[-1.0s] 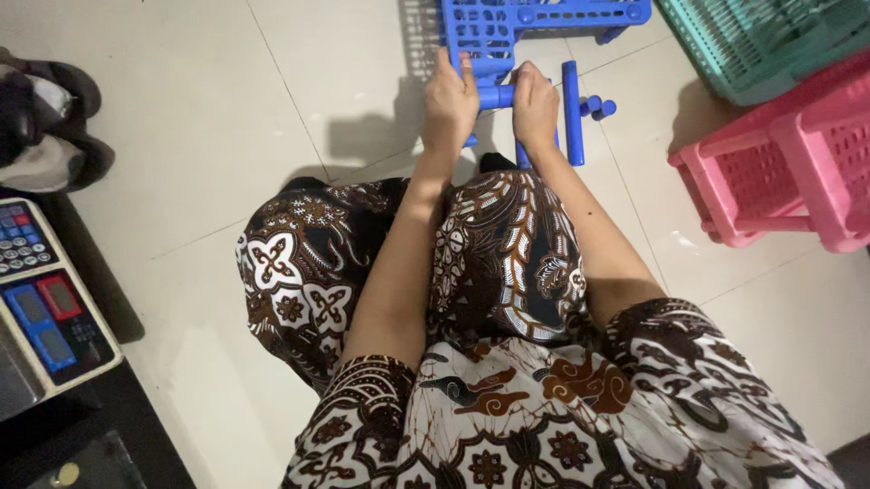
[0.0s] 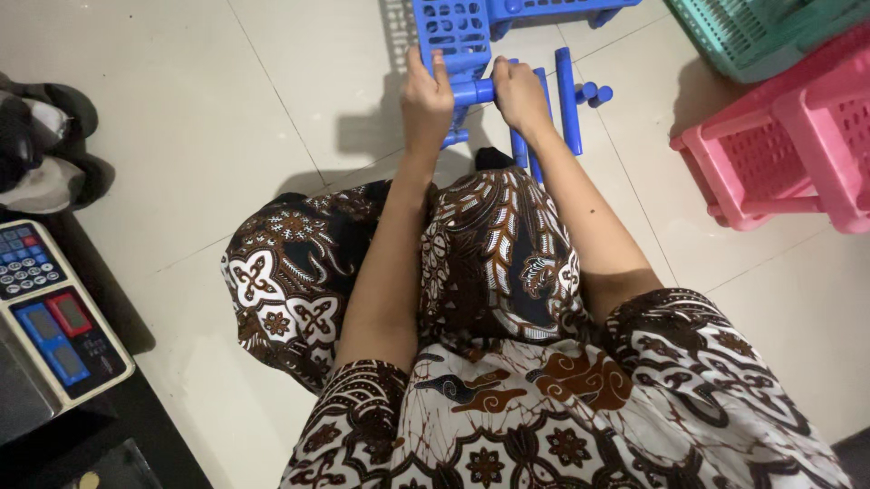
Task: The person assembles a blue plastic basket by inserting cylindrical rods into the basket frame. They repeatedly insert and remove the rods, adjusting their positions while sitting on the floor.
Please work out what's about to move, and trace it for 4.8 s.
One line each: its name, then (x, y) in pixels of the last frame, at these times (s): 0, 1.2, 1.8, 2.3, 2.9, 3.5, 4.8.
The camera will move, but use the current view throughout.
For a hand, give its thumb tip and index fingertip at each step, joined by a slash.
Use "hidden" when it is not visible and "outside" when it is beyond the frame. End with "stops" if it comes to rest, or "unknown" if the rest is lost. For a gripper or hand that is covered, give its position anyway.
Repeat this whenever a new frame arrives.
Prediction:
blue plastic basket frame: (454, 38) (427, 45) (456, 38) (421, 17) (432, 73) (487, 56) (500, 32)
short blue plastic tube: (485, 91) outside hidden hidden hidden hidden hidden
short blue plastic tube: (586, 91) (586, 91) (586, 91) (586, 91) (586, 91) (594, 101) outside
left hand: (437, 54)/(431, 47) (409, 53)/(373, 38) (425, 23)/outside (417, 32)/outside (377, 42)/(331, 5) (458, 47)/outside (458, 24)/outside
right hand: (499, 58)/(496, 80) (547, 12)/(540, 23) (513, 63)/(516, 53) (491, 42)/(488, 14) (518, 76)/(507, 66) (580, 124)/(592, 107) outside

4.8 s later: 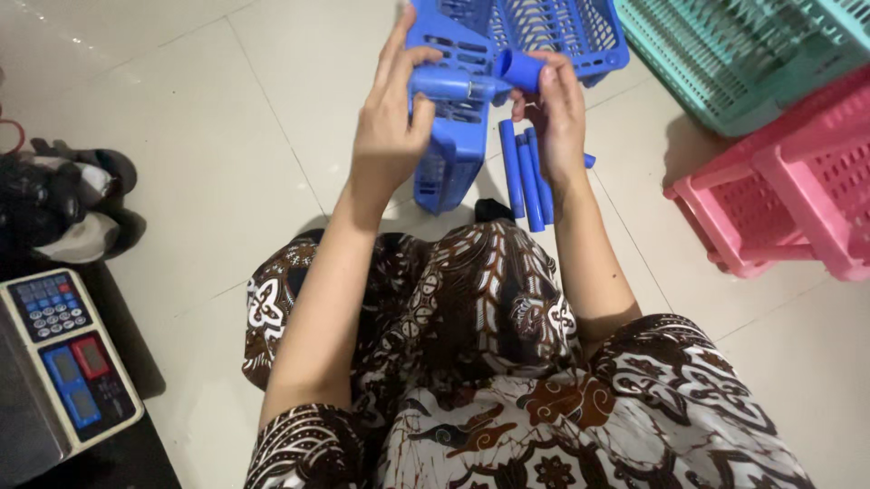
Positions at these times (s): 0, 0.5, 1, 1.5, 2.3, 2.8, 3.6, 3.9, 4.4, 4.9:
blue plastic basket frame: (453, 106) (427, 123) (407, 141) (406, 131) (405, 131) (407, 132) (399, 130) stops
short blue plastic tube: (522, 71) (502, 91) (475, 95) (471, 93) (452, 91) (449, 88) (433, 84) (427, 74) stops
left hand: (417, 100)/(435, 64) (397, 108)/(415, 81) (386, 126)/(388, 80) (372, 96)/(383, 65) (368, 97)/(373, 61) (372, 110)/(370, 70) (371, 108)/(367, 68) (368, 108)/(368, 70) (372, 106)/(374, 74) (381, 108)/(382, 79)
right hand: (551, 69)/(533, 61) (524, 86)/(509, 72) (491, 89)/(480, 62) (475, 111)/(483, 72) (467, 74)/(467, 92) (464, 41)/(463, 67) (450, 40)/(446, 51) (441, 29)/(440, 42) (437, 28)/(439, 45) (439, 20)/(448, 51)

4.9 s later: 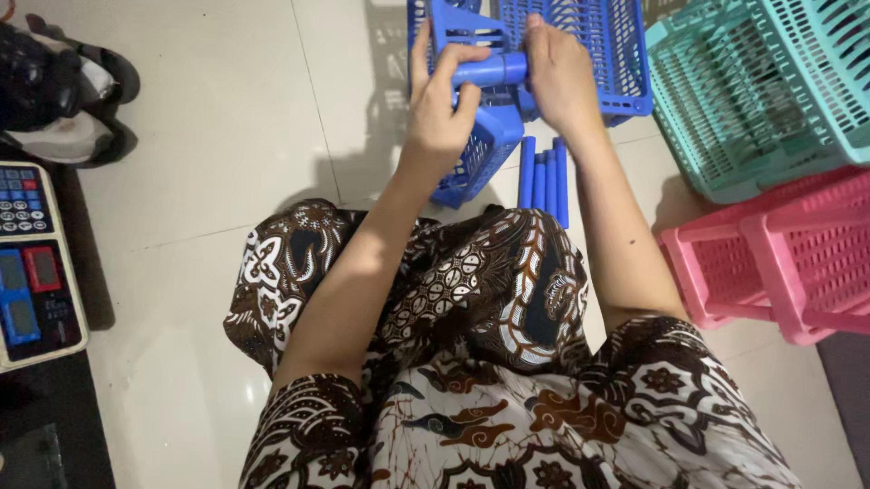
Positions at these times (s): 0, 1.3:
right hand: (540, 20)/(533, 52) (536, 82)/(541, 59)

